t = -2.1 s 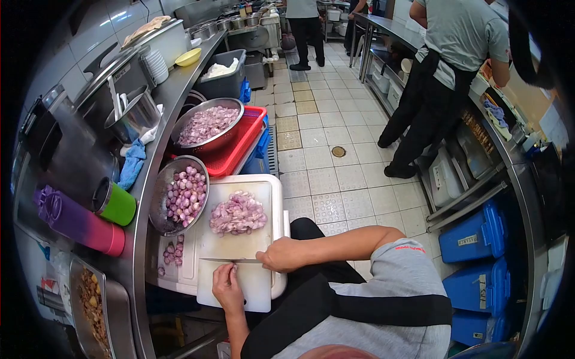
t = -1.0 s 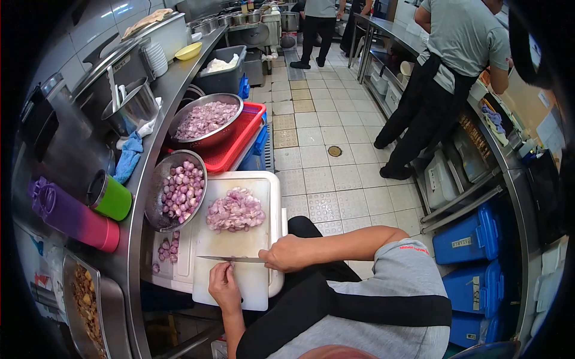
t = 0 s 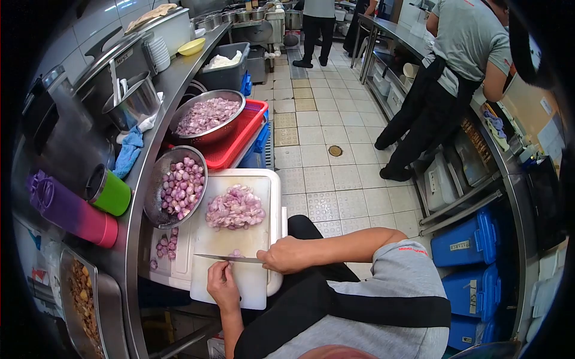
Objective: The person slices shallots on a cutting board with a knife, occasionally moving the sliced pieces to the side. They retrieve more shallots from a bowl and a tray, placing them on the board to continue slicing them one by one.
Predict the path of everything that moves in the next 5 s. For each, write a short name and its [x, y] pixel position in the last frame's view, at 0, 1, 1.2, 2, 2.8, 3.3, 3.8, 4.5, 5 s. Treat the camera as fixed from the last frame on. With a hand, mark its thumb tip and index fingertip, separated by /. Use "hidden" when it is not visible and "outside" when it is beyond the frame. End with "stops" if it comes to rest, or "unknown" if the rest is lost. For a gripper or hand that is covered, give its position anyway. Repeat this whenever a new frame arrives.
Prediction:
kitchen knife: [239, 259] [240, 257] [243, 254] [243, 259] [239, 259] [237, 261] [240, 259] [251, 249] [259, 257]
right hand: [265, 269]/[268, 257] [263, 263]/[265, 253] [267, 262]/[270, 251] [269, 266]/[273, 257] [265, 266]/[269, 257] [263, 266]/[267, 257] [265, 263]/[269, 255] [275, 257]/[282, 248] [277, 262]/[288, 268]

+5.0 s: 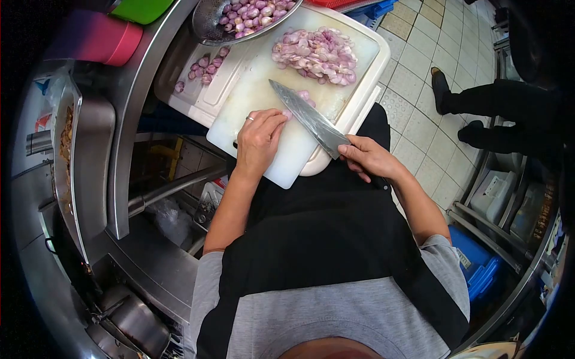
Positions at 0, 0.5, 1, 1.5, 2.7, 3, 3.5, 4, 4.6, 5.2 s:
kitchen knife: [319, 127] [315, 124] [311, 125] [312, 123] [323, 78] [341, 85] [350, 80] [365, 111] [325, 125] [314, 116]
peeled shallot: [179, 87] [179, 87] [179, 87] [179, 87] [179, 87] [179, 87] [179, 87] [179, 87] [181, 81] [275, 116]
left hand: [282, 124]/[284, 116] [282, 123]/[286, 116] [281, 124]/[285, 117] [280, 125]/[284, 118] [271, 73]/[262, 62] [325, 88]/[335, 68] [324, 76]/[329, 65] [302, 64]/[299, 57] [185, 94]/[183, 77] [273, 120]/[271, 107]
right hand: [338, 146]/[344, 160] [333, 144]/[340, 156] [330, 147]/[336, 159] [330, 145]/[338, 154] [360, 109]/[372, 101] [366, 93]/[371, 84] [382, 95]/[384, 83] [386, 158]/[390, 149] [348, 152]/[360, 144] [344, 152]/[350, 147]

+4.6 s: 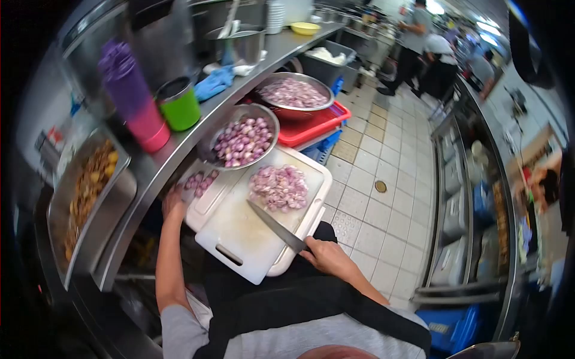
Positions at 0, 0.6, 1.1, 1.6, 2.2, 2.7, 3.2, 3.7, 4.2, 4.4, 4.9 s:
kitchen knife: [286, 235] [278, 230] [275, 235] [261, 229] [261, 228] [259, 227] [258, 228] [255, 227] [271, 230] [268, 228] [262, 226]
peeled shallot: [179, 187] [251, 228] [252, 228] [252, 227] [253, 226] [252, 225] [253, 226] [252, 226] [258, 224] stops
left hand: [180, 198]/[181, 183] [249, 231]/[249, 222] [248, 231]/[248, 225] [248, 230]/[248, 224] [249, 229]/[248, 224] [249, 229]/[247, 225] [249, 229]/[247, 226] [250, 229]/[248, 225] stops
right hand: [302, 254]/[311, 247] [300, 254]/[304, 250] [302, 255]/[309, 249] [290, 246]/[291, 241] [291, 245]/[292, 241] [287, 243]/[288, 238] [285, 244]/[286, 238] [277, 243]/[282, 236] [293, 248]/[300, 242] [290, 247]/[297, 241] [282, 245]/[289, 238]

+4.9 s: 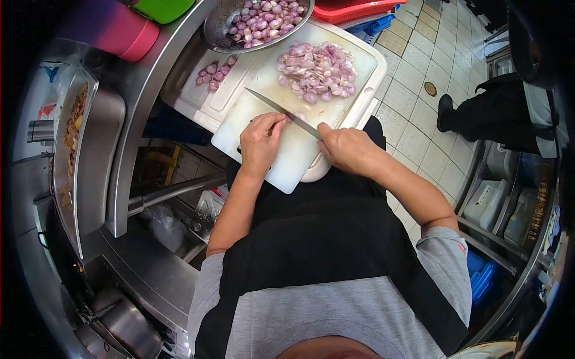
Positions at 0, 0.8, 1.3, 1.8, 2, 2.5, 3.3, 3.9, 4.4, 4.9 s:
kitchen knife: [296, 119] [298, 120] [300, 121] [291, 108] [309, 112] [322, 105] [305, 128] [293, 122] stops
peeled shallot: [232, 60] [232, 60] [232, 60] [232, 60] [232, 60] [223, 63] [282, 123] stops
left hand: [281, 123]/[281, 117] [283, 122]/[281, 118] [283, 121]/[280, 118] [286, 122]/[282, 113] [242, 85]/[239, 78] [230, 69]/[225, 65] [279, 127]/[279, 119] stops
right hand: [322, 145]/[331, 137] [327, 146]/[337, 139] [329, 149]/[339, 142] [318, 131]/[327, 124] [338, 143]/[346, 134] [344, 132]/[352, 125] [332, 155]/[343, 147] [323, 149]/[331, 140] unknown

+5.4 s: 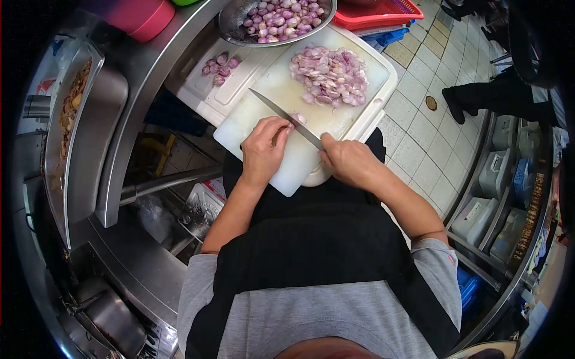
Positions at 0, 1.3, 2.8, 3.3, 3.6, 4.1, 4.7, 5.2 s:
kitchen knife: [297, 126] [293, 124] [303, 131] [310, 118] [311, 122] [312, 123] [308, 132] [298, 128]
right hand: [324, 155]/[333, 148] [317, 150]/[327, 143] [328, 156]/[338, 148] [333, 143]/[339, 136] [338, 152]/[347, 146] [338, 155]/[347, 150] [344, 162]/[347, 158] [333, 160]/[335, 153]

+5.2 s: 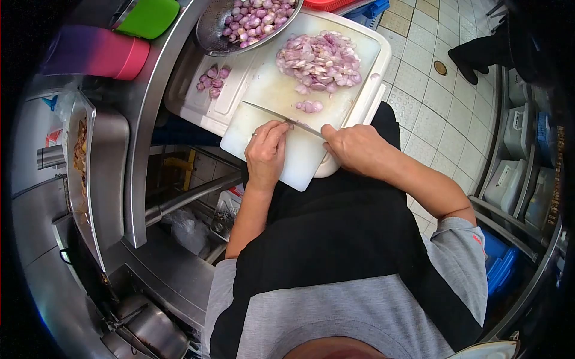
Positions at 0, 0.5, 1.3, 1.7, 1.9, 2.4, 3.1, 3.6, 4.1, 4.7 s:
kitchen knife: [295, 122] [293, 123] [304, 130] [296, 129] [292, 121] [310, 126] [325, 95] [322, 96] [323, 94] [327, 98]
peeled shallot: hidden hidden hidden hidden hidden [215, 90] [235, 94] [240, 90] [239, 90] [290, 120]
left hand: [284, 132]/[286, 126] [283, 132]/[284, 127] [284, 132]/[283, 128] [283, 132]/[283, 128] [281, 130]/[280, 126] [215, 97]/[214, 87] [221, 108]/[220, 102] [239, 99]/[241, 87] [236, 97]/[238, 86] [286, 127]/[287, 116]
right hand: [337, 146]/[338, 140] [330, 148]/[337, 141] [341, 155]/[347, 147] [327, 152]/[336, 144] [324, 140]/[332, 130] [345, 144]/[349, 134] [354, 122]/[363, 113] [352, 125]/[361, 115] [355, 123]/[362, 116] [355, 128]/[362, 120]

